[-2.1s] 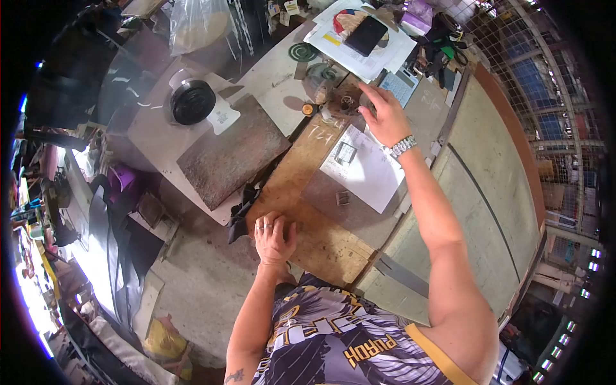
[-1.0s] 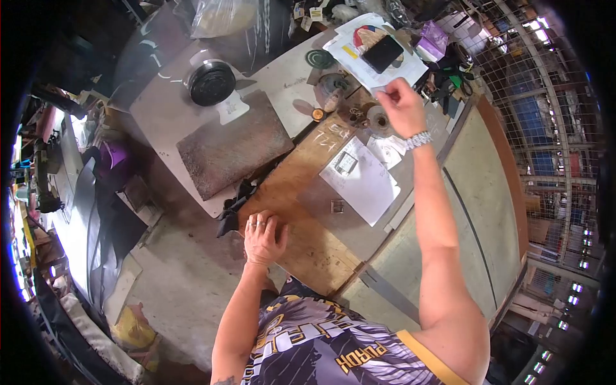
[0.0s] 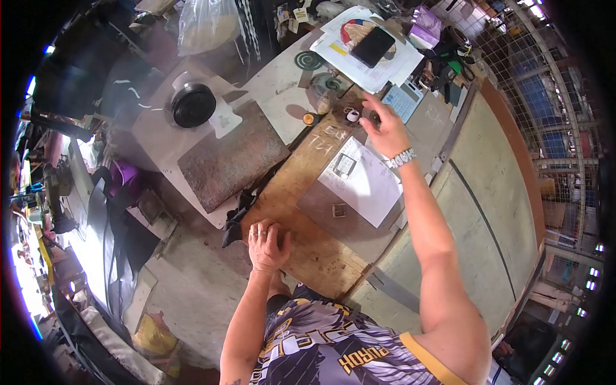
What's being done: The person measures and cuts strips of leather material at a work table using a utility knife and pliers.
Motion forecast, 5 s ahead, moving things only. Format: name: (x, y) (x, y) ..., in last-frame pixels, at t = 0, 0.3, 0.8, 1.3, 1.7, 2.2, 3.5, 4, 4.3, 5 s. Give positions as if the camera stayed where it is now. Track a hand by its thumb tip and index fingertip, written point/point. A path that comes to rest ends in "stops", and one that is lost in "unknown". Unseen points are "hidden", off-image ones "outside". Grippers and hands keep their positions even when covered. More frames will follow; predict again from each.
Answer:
thin tan leather strip: hidden hidden hidden (507, 318) (507, 318) (507, 318) (507, 318) (507, 318) (507, 318) (507, 303)
left hand: (286, 234)/(278, 226) (286, 236)/(279, 230) (288, 239)/(282, 237) (289, 236)/(277, 229) (398, 329)/(409, 320) (450, 344)/(460, 332) (477, 353)/(483, 344) (479, 349)/(483, 342) (491, 344)/(494, 341) (514, 306)/(518, 301)
right hand: (364, 120)/(365, 93) (396, 196)/(401, 188) (336, 348)/(338, 343) (309, 378)/(308, 380) (329, 375)/(327, 374) outside (451, 375)/(449, 375) (493, 341)/(499, 338) (494, 338)/(499, 335) (504, 349)/(504, 342)

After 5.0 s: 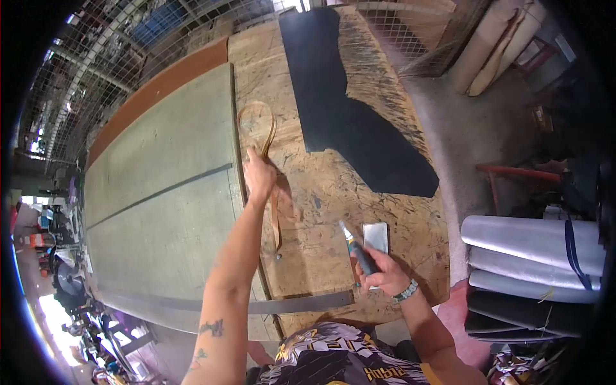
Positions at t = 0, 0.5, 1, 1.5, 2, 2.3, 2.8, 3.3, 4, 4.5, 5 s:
pliers with black and yellow handles: (357, 249) (390, 236) (336, 324) (270, 352) (267, 333) (251, 352) (198, 353) (151, 343) (102, 307) (99, 294) (103, 292)
thin tan leather strip: (269, 173) (278, 152) (280, 142) (280, 142) (280, 142) (280, 142) (280, 142) hidden hidden hidden hidden
left hand: (264, 165)/(252, 148) (265, 131)/(249, 119) (240, 318)/(225, 308) (238, 321)/(224, 311) (238, 319)/(225, 309) (236, 356)/(225, 335) (190, 350)/(184, 346) (130, 356)/(130, 354) (126, 344)/(128, 346) (102, 314)/(104, 317) (97, 295)/(97, 292)
right hand: (367, 282)/(354, 255) (405, 258)/(385, 252) (341, 346)/(334, 335) (282, 366)/(266, 359) (271, 335)/(263, 343) (253, 356)/(244, 358) (198, 359)/(200, 359) (155, 353)/(153, 351) (103, 311)/(103, 312) (97, 294)/(98, 297) (100, 292)/(103, 296)

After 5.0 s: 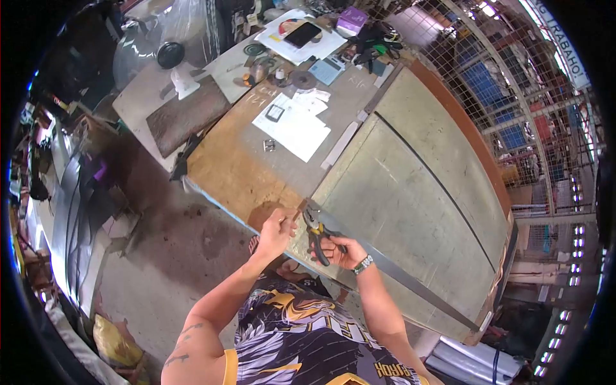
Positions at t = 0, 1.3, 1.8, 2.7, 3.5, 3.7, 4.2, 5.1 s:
small metal nail: hidden hidden hidden hidden hidden hidden (303, 229) (290, 220)
left hand: (290, 221)/(292, 214) (295, 107)/(296, 104) (272, 84)/(271, 82) (285, 83)/(281, 82) (276, 132)/(275, 129) (289, 204)/(288, 197) (307, 236)/(305, 222) (314, 219)/(310, 218)
right hand: (332, 236)/(315, 241) (332, 238)/(320, 241) (332, 242)/(322, 240) (333, 244)/(321, 242) (332, 240)/(322, 239) (331, 236)/(317, 237) (330, 237)/(320, 244) (316, 230)/(310, 240)

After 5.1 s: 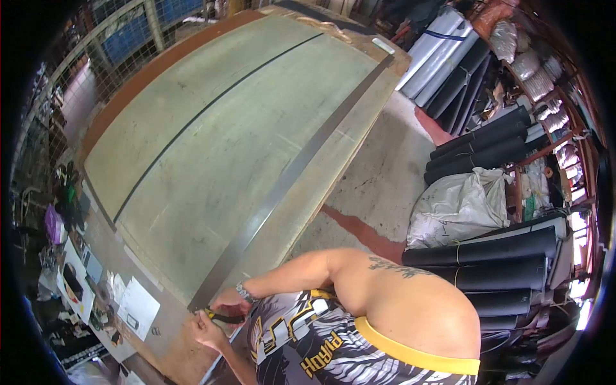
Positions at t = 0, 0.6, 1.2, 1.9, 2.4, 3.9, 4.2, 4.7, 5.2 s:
pliers with black and yellow handles: (218, 317) (216, 307) (206, 311) (241, 228) (315, 125) (326, 131) (326, 129) (333, 134) (333, 133)
long steel ruler: (294, 171) (294, 171) (294, 171) (294, 171) (328, 130) (322, 146) (309, 162) (300, 172) (295, 179)
left hand: (201, 312)/(202, 313) (182, 345)/(184, 342) (193, 310)/(190, 311) (189, 327)/(184, 323) (222, 269)/(206, 275) (231, 274)/(213, 276) (229, 276)/(213, 277) (227, 273)/(209, 280) (226, 273)/(208, 282)
right hand: (211, 310)/(220, 315) (220, 301)/(225, 312) (204, 300)/(212, 316) (247, 255)/(243, 219) (323, 133)/(319, 122) (337, 134)/(333, 128) (335, 133)/(331, 126) (340, 139)/(337, 131) (339, 139)/(333, 127)

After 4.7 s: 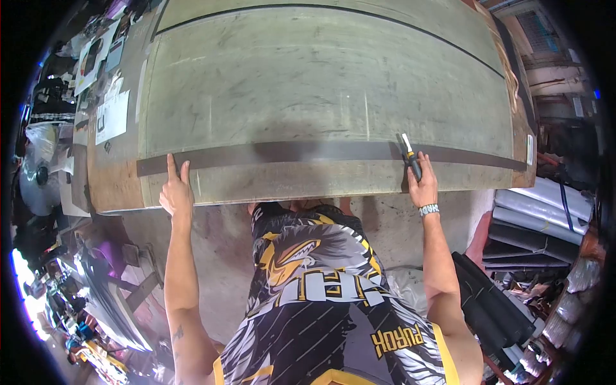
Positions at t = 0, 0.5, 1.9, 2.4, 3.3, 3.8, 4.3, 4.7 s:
pliers with black and yellow handles: (411, 158) (411, 157) (411, 156) (383, 189) (238, 206) (218, 201) (170, 202) (127, 189)
long steel ruler: (346, 150) (339, 150) (324, 146) (311, 148) (317, 146) stops
left hand: (187, 163)/(169, 153) (187, 161)/(167, 154) (186, 164)/(167, 156) (146, 173)/(143, 162) (137, 131)/(137, 123) (126, 137)/(128, 128) (134, 179)/(133, 175) (137, 179)/(135, 175)
right hand: (411, 169)/(417, 160) (410, 168)/(420, 153) (412, 168)/(422, 151) (392, 195)/(396, 191) (252, 223)/(253, 216) (234, 220)/(236, 206) (187, 206)/(189, 207) (142, 210)/(143, 176)

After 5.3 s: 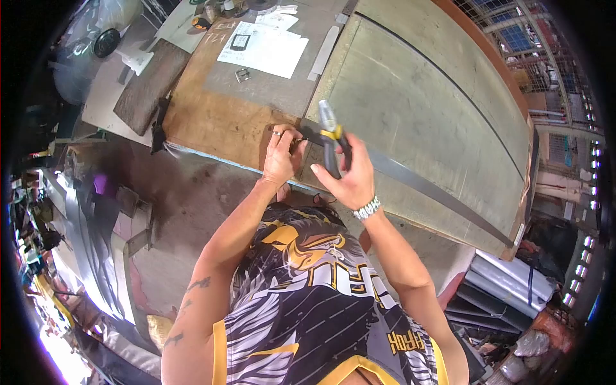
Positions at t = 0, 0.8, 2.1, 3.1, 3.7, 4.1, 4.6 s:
pliers with black and yellow handles: (332, 138) (319, 140) (378, 127) (422, 108) stops
left hand: (303, 143)/(299, 136) (302, 145)/(296, 136) (313, 127)/(318, 115) (289, 125)/(286, 123) (293, 131)/(292, 132) stops
right hand: (316, 168)/(347, 132) (310, 170)/(334, 140) (372, 144)/(388, 133) (343, 160)/(352, 138) (332, 149)/(337, 130) stops

